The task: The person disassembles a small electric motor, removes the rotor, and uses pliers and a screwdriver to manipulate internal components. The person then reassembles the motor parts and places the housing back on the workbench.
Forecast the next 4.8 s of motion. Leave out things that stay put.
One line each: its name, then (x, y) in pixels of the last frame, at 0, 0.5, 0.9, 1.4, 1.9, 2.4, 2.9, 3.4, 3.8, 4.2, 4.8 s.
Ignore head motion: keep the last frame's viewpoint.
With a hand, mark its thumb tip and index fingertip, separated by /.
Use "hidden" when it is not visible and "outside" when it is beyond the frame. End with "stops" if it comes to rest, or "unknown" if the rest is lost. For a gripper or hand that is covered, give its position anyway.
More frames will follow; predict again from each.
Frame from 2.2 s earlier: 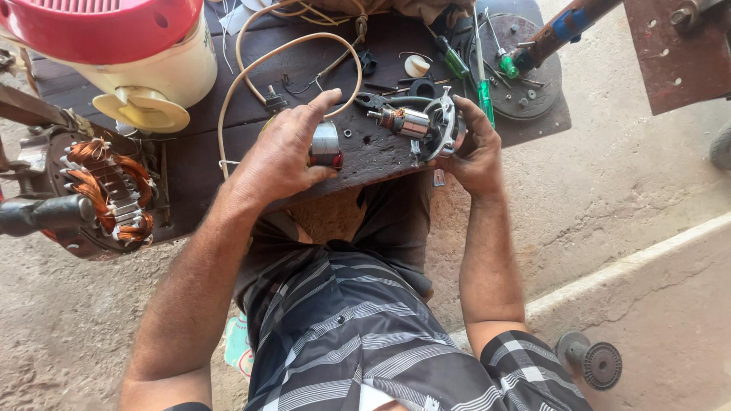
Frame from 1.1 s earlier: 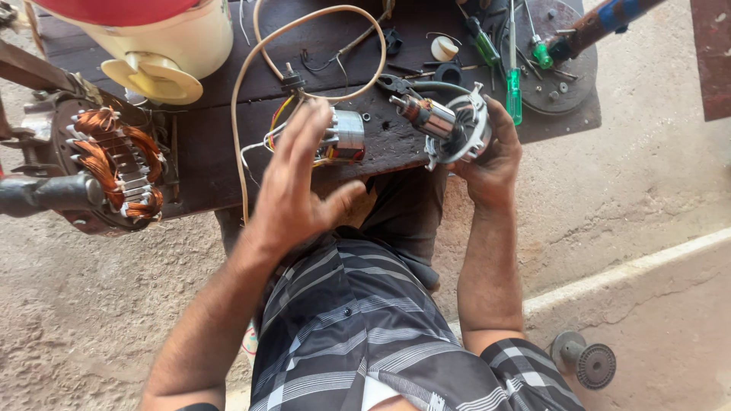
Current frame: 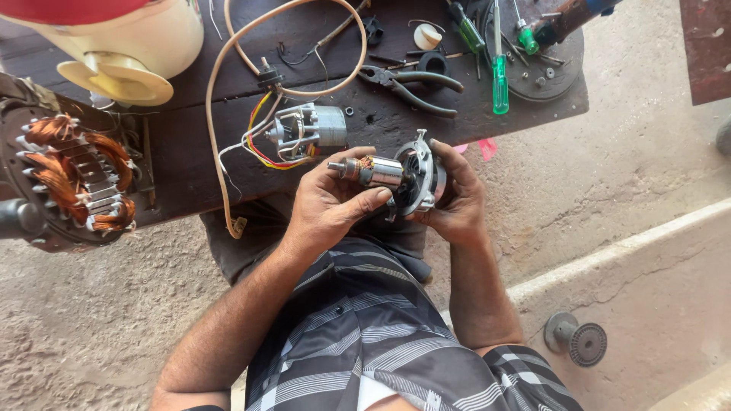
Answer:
motor rotor with shaft and black fan: (384, 172) (389, 181) (388, 183) (387, 185) (395, 187) (397, 193) (391, 191) (388, 183) (393, 182) (395, 185) (390, 181)
round aluminium motor end bracket: (421, 177) (428, 184) (426, 187) (423, 186) (431, 195) (434, 195) (428, 197) (426, 187) (431, 189) (435, 189) (440, 188)
left hand: (381, 196)/(374, 150) (382, 204)/(378, 156) (384, 207)/(368, 145) (381, 207)/(369, 155) (391, 207)/(388, 173) (390, 215)/(390, 170) (385, 212)/(384, 173) (384, 205)/(375, 156) (388, 206)/(379, 155) (389, 211)/(385, 164) (385, 205)/(378, 164)
right hand: (408, 216)/(434, 144) (411, 211)/(438, 156) (418, 216)/(445, 164) (428, 231)/(437, 151) (425, 234)/(449, 169) (428, 235)/(449, 171) (420, 236)/(447, 175) (425, 225)/(438, 150) (423, 228)/(450, 158) (422, 230)/(455, 162) (431, 227)/(459, 156)

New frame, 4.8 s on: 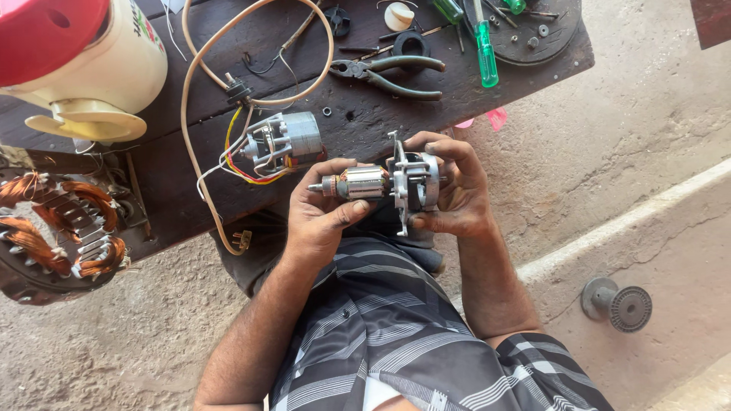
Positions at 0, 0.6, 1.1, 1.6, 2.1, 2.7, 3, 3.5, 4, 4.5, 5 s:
motor rotor with shaft and black fan: (365, 183) (322, 168) (343, 173) (350, 172) (353, 182) (360, 182) (354, 189) (366, 182) (371, 183) (370, 176) (377, 173)
round aluminium motor end bracket: (416, 183) (440, 153) (437, 148) (426, 152) (421, 155) (412, 168) (405, 175) (401, 161) (408, 166) (425, 148) (436, 142)
left hand: (365, 207)/(354, 165) (323, 191)/(311, 159) (344, 196)/(323, 163) (351, 196)/(330, 162) (359, 208)/(335, 172) (366, 207)/(346, 173) (365, 210)/(344, 179) (378, 208)/(352, 175) (378, 209)/(354, 174) (383, 202)/(356, 153) (394, 201)/(371, 155)
right hand: (413, 225)/(431, 146) (471, 187)/(451, 114) (477, 173)/(425, 117) (455, 179)/(421, 117) (451, 192)/(432, 118) (428, 213)/(422, 124) (425, 219)/(412, 124) (421, 204)/(405, 123) (424, 211)/(413, 124) (449, 192)/(443, 96) (461, 184)/(474, 107)

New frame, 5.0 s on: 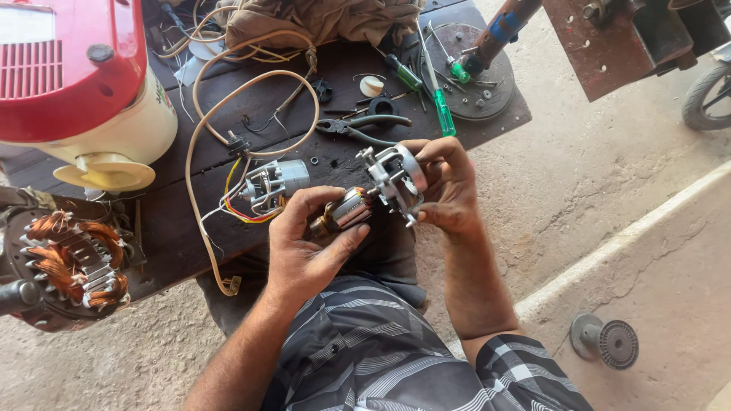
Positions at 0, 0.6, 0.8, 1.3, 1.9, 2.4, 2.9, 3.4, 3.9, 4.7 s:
motor rotor with shaft and black fan: (349, 209) (346, 211) (344, 213) (343, 213) (332, 206) (383, 186) (386, 188) (370, 131) (364, 145) hidden
round aluminium motor end bracket: (396, 180) (400, 177) (399, 179) (410, 173) (421, 145) (406, 109) (405, 84) (449, 113) (431, 134) (413, 147)
left hand: (366, 231)/(344, 194) (360, 232)/(343, 195) (358, 234)/(342, 198) (357, 234)/(339, 199) (328, 175)/(311, 158) (358, 144)/(368, 137) (418, 197)/(390, 148) (397, 124)/(372, 108) (380, 152)/(362, 115) (404, 155)/(399, 144)
right hand: (419, 213)/(423, 151) (424, 208)/(420, 143) (423, 210)/(421, 145) (443, 197)/(419, 143) (457, 153)/(415, 128) (444, 114)/(405, 101) (446, 93)/(401, 80) (486, 125)/(448, 102) (470, 143)/(425, 123) (449, 155)/(414, 131)

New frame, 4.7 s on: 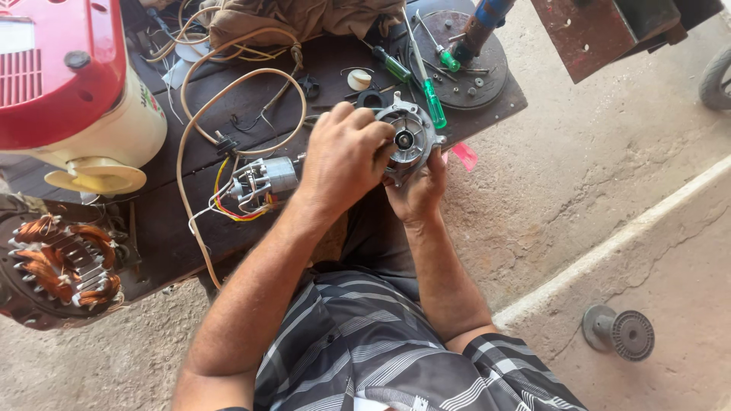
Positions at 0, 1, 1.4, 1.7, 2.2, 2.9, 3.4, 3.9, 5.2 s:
motor rotor with shaft and black fan: hidden (340, 144) (340, 144) (340, 144) (339, 143) (325, 145) stops
round aluminium motor end bracket: (403, 139) (415, 114) (394, 95) (389, 74) (404, 81) stops
small dark shaft washer: hidden hidden hidden hidden hidden hidden (405, 136) (374, 173) (367, 201)
left hand: (392, 148)/(387, 136) (364, 146)/(352, 142) (356, 141)/(346, 136) (363, 155)/(352, 150) (348, 159)/(338, 153) (344, 185)/(343, 166) (351, 179)/(344, 168) (368, 182)/(363, 171) (363, 213)/(369, 191)
right hand: (441, 145)/(405, 123) (443, 119)/(421, 102) (426, 82)/(403, 95) (410, 90)/(405, 104) (364, 152)/(358, 131) (362, 147)/(356, 134) (407, 135)/(406, 130) (380, 179)/(381, 168) (372, 205)/(370, 190)

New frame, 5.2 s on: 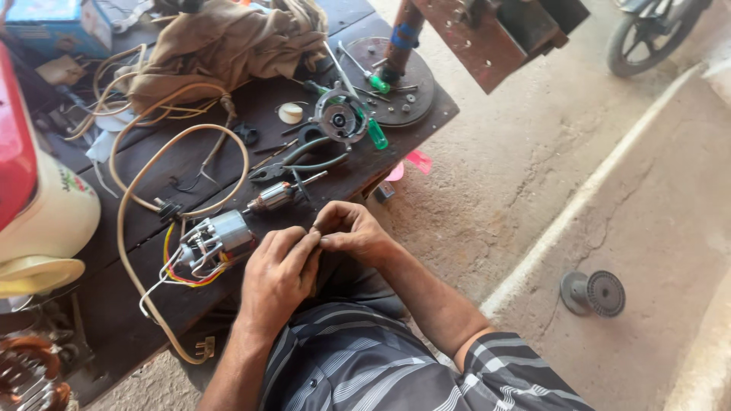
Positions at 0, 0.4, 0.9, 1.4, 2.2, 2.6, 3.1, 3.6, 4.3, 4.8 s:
small dark shaft washer: (319, 239) (297, 265) (292, 250) (269, 328) (370, 123) hidden hidden hidden hidden hidden
left hand: (316, 252)/(317, 230) (298, 278)/(287, 262) (205, 348)/(190, 342) (286, 334)/(288, 321) (252, 321)/(246, 303) (236, 324)/(227, 308) (241, 342)/(231, 325) (231, 357)/(221, 342) (231, 351)/(220, 333) (226, 333)/(187, 316)
right hand: (326, 241)/(321, 226) (309, 263)/(301, 253) (295, 263)/(293, 244) (291, 329)/(271, 324) (370, 129)/(371, 126) (360, 145)/(360, 136) (357, 144)/(355, 140) (356, 134)/(356, 129) (342, 136)/(358, 134) (239, 275)/(223, 210)

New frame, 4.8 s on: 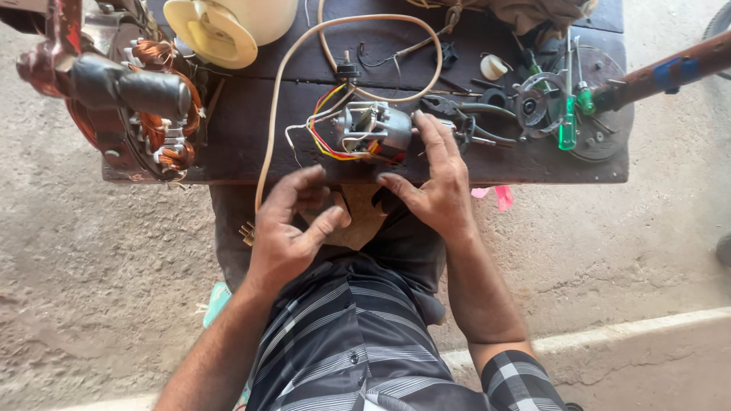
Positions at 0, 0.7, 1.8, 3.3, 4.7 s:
motor stator housing with coloured wires: (376, 130) (391, 137) (388, 142) (378, 135) (378, 135)
left hand: (340, 213)/(319, 172) (335, 173)/(303, 110) (357, 164)/(345, 102) (318, 160)/(297, 97) (315, 177)/(280, 121)
right hand: (382, 177)/(422, 114) (401, 178)/(422, 124) (393, 177)/(412, 120) outside (468, 32)/(474, 42)

